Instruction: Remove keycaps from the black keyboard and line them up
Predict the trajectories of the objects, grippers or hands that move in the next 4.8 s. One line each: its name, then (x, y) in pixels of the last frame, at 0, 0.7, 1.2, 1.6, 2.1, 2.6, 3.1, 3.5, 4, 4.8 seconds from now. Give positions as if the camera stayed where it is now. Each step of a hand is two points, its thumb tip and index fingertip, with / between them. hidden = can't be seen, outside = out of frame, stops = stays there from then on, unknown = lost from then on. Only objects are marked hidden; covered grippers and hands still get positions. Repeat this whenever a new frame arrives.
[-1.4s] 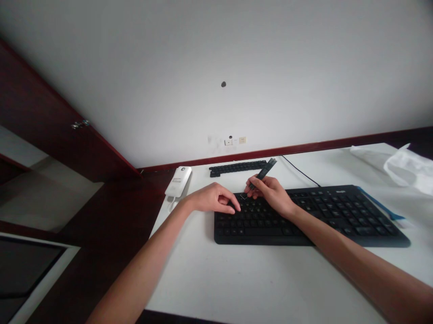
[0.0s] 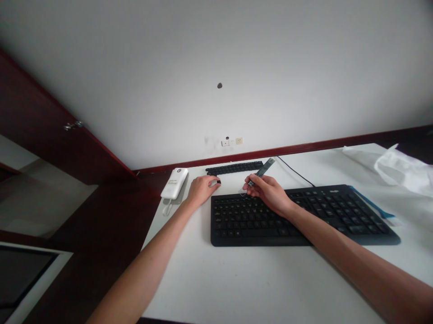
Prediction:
left hand: (220, 185)/(220, 180) (219, 181)/(220, 177) (223, 180)/(223, 170) (223, 179)/(221, 176) (222, 178)/(220, 176) (221, 179)/(220, 174) (220, 178)/(220, 172) (220, 178)/(219, 171) (216, 178)/(216, 171) (220, 178)/(222, 174)

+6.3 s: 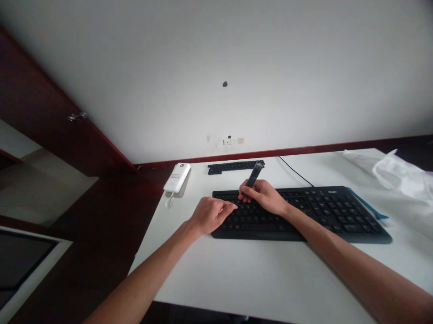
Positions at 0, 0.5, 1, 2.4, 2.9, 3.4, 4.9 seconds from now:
black keycap puller tool: (254, 176) (251, 181) (249, 182) (252, 198) (257, 194) (262, 183) (263, 181)
black keycap: hidden hidden hidden hidden (239, 210) (235, 242) hidden
left hand: (235, 205)/(237, 210) (236, 211)/(239, 211) (236, 213)/(238, 211) (240, 214)/(237, 210) (241, 216)/(238, 209) (240, 216)/(238, 201) outside
right hand: (240, 187)/(241, 197) (238, 192)/(239, 200) (237, 193)/(238, 201) (240, 211)/(233, 208) (245, 206)/(241, 208) (247, 193)/(246, 197) (249, 193)/(248, 195)

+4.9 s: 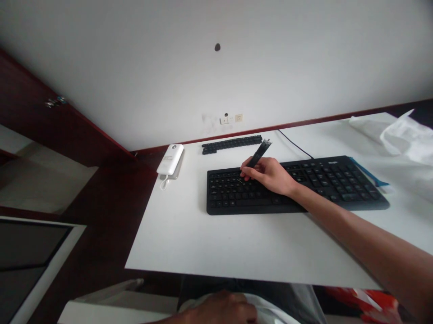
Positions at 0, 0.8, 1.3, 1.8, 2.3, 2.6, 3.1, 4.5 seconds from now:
black keycap: hidden (217, 164) (217, 163) (218, 161) (222, 160) (221, 156) (219, 152) (217, 149)
left hand: outside (218, 161)/(217, 162) (214, 164)/(218, 159) (217, 164)/(217, 162) (223, 164)/(219, 158) (223, 159)/(223, 157) (218, 154)/(220, 152) (217, 154)/(219, 146)

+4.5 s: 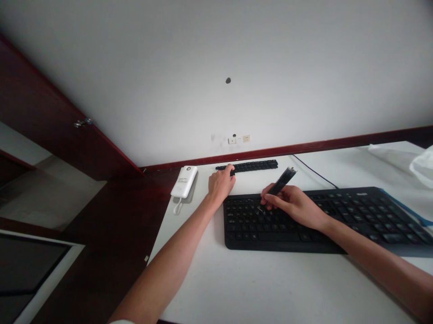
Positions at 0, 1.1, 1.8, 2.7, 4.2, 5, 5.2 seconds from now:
left hand: (233, 177)/(234, 169) (233, 177)/(237, 172) (230, 177)/(234, 168) (233, 177)/(236, 173) (278, 249)/(261, 210) (278, 260)/(263, 217) (278, 259)/(263, 218)
right hand: (265, 195)/(263, 199) (265, 195)/(263, 199) (265, 195)/(263, 200) (265, 196)/(263, 200) (272, 184)/(264, 192) (267, 192)/(264, 202) (265, 195)/(265, 205)

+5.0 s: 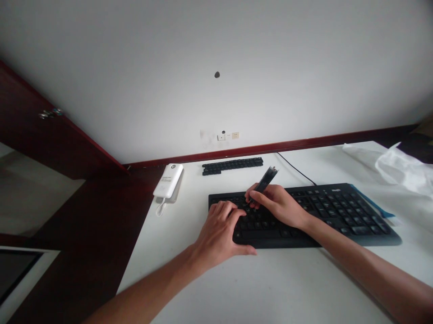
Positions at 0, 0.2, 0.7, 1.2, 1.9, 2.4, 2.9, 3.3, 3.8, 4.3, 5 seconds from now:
black keycap puller tool: (264, 182) (262, 183) (260, 185) (257, 189) (261, 193) (263, 194) (265, 193) (266, 192) (268, 179) stops
left hand: (260, 257)/(247, 216) (259, 256)/(247, 216) (259, 254)/(246, 217) (256, 252)/(252, 226) (254, 250)/(251, 222) (254, 250)/(250, 221) (254, 249)/(251, 221) (253, 249)/(251, 222) (248, 232)/(247, 214) (247, 221)/(246, 213) (246, 221)/(245, 214)
right hand: (250, 192)/(248, 200) (248, 194)/(248, 204) (247, 198)/(246, 207) (245, 205)/(244, 210) (249, 210)/(246, 214) (251, 209)/(246, 213) (253, 208)/(247, 212) (255, 205)/(248, 210) (255, 189)/(249, 197) (254, 186)/(250, 195) (255, 185)/(250, 194)

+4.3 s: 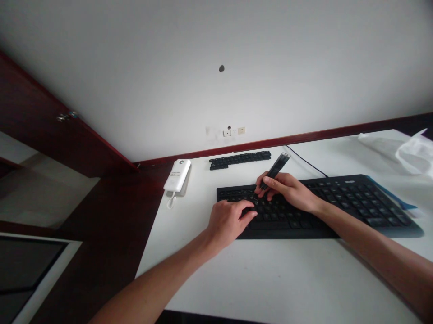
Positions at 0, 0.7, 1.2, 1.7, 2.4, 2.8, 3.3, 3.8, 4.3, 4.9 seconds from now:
black keycap: (254, 208) (255, 208) (255, 207) (215, 178) (216, 181) (223, 179) (230, 176) (234, 168) (231, 167) (230, 166)
left hand: (255, 213)/(254, 206) (254, 213)/(253, 207) (255, 212)/(254, 207) (215, 180)/(215, 178) (217, 184)/(214, 181) (223, 181)/(220, 179) (230, 179)/(229, 172) (235, 172)/(235, 170) (232, 169)/(232, 166) (231, 169)/(231, 166)

